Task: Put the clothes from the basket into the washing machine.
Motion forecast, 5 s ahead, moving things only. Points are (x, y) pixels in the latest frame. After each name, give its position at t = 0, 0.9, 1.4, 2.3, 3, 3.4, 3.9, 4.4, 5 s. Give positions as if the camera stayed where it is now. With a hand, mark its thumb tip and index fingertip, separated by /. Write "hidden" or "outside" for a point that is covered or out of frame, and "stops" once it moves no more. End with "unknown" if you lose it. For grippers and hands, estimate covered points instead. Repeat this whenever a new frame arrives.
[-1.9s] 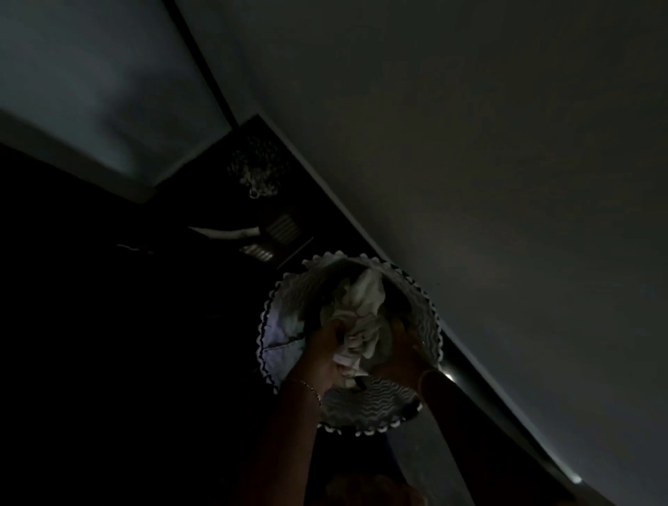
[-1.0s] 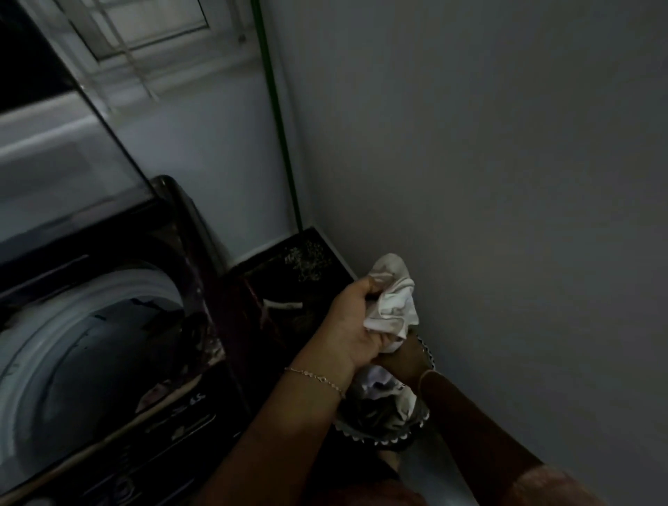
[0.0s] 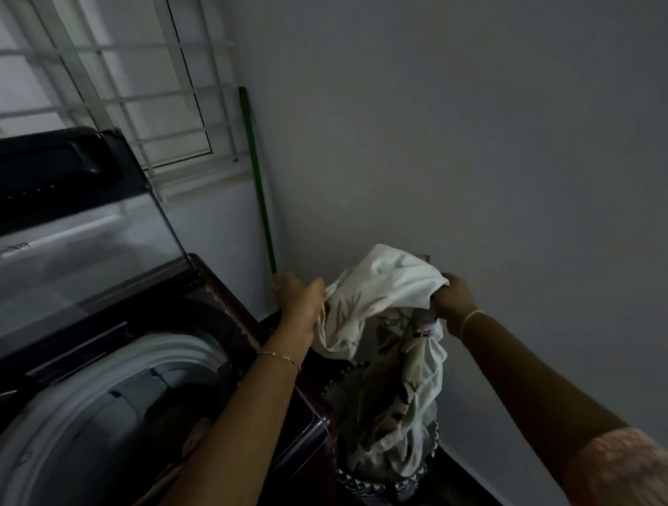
white leaf-print sheet: (397, 323) (394, 283) (397, 268) (399, 267) (370, 266) (371, 270) (386, 278) (384, 264) (365, 225)
left hand: (320, 282)/(319, 269) (376, 246)/(378, 249) (373, 214)/(396, 217) (407, 241)/(355, 200) (342, 203)/(337, 217) (345, 218)/(362, 228) (381, 265)/(329, 194) (360, 249)/(341, 229) (346, 217)/(336, 210)
right hand: (429, 287)/(423, 287) (388, 200)/(375, 186) (385, 273)/(405, 226) (375, 182)/(365, 169) (362, 276)/(397, 217) (367, 275)/(384, 208) (361, 246)/(367, 224) (337, 212)/(343, 185) (393, 191)/(381, 202)

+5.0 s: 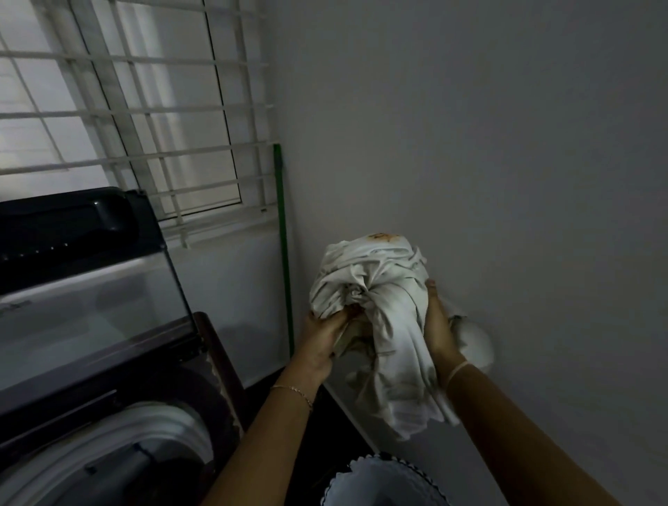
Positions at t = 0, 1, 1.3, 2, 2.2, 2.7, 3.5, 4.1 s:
white leaf-print sheet: (386, 313) (413, 316) (407, 327) (370, 317) (367, 306) (340, 323) (108, 404) outside
left hand: (364, 307)/(354, 292) (378, 294)/(385, 304) (372, 327)/(386, 334) (344, 337)/(368, 335) (339, 333)/(361, 326) (307, 354)/(330, 348) outside outside
right hand: (421, 278)/(407, 282) (485, 311)/(440, 307) (472, 303)/(439, 297) (431, 309)/(417, 323) (447, 334)/(407, 339) (418, 331)/(375, 335) (157, 381)/(128, 397) (132, 460)/(128, 481)

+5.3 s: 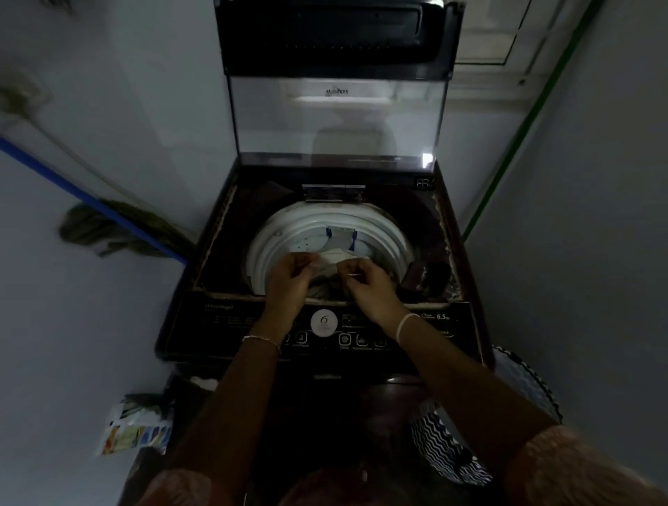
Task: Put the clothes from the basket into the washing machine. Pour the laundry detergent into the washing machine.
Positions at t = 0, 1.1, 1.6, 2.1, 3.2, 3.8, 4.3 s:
white leaf-print sheet: (332, 266) (349, 272) stops
colorful detergent packet: (136, 428) (136, 428) (103, 422) (125, 437) (129, 418) (31, 416) outside
left hand: (314, 263)/(315, 259) (29, 399)/(30, 388) (66, 436)/(57, 436) (91, 431)/(83, 433) (99, 419)/(94, 427) outside/(20, 459) outside
right hand: (342, 272)/(336, 267) (78, 354)/(77, 344) (95, 420)/(99, 410) (127, 421)/(118, 421) (103, 412)/(101, 410) outside outside

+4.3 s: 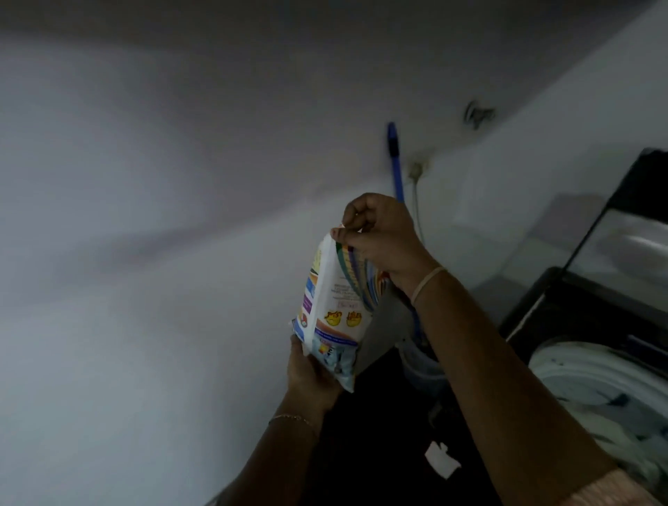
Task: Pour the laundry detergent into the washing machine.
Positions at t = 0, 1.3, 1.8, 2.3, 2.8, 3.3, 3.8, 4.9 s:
colorful detergent packet: (339, 308) outside outside outside outside outside outside outside
left hand: (297, 328)/(336, 325) outside outside outside outside outside outside outside
right hand: (332, 234)/(346, 226) outside outside outside outside outside outside outside

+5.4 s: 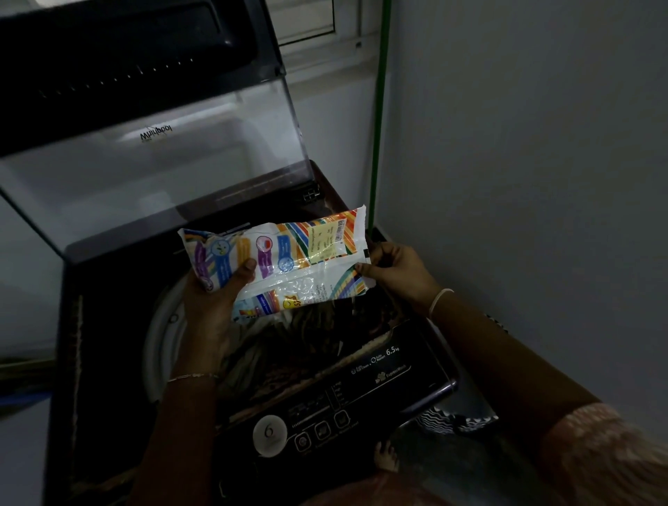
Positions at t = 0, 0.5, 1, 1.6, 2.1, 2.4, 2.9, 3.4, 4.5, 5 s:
colorful detergent packet: (284, 263) (281, 264) (281, 269) (284, 275) (285, 273) (283, 270) (269, 269) (277, 274) (213, 280) (140, 323)
left hand: (253, 264)/(234, 250) (250, 264)/(232, 249) (252, 268)/(234, 253) (253, 273)/(238, 256) (255, 271)/(238, 251) (255, 264)/(235, 247) (235, 278)/(227, 266) (240, 289)/(256, 282) unknown
right hand: (360, 269)/(366, 270) (358, 270)/(365, 271) (359, 271)/(360, 265) (359, 278)/(358, 271) (362, 276)/(357, 267) (359, 268)/(358, 263) (337, 251)/(339, 251) (326, 238)/(329, 238) (198, 164)/(204, 184) outside/(93, 236)

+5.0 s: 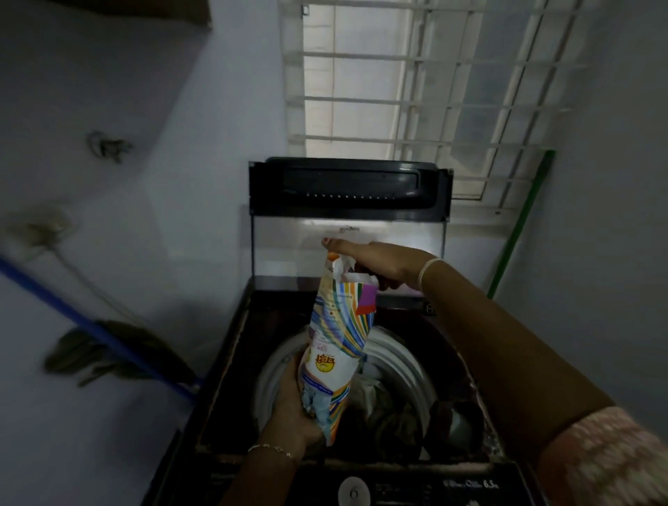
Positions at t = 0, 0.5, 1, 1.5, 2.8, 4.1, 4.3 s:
colorful detergent packet: (339, 339) (286, 325) (83, 480) outside outside outside outside
right hand: (328, 236)/(339, 278) (269, 285)/(282, 278) outside/(40, 396) outside outside outside outside

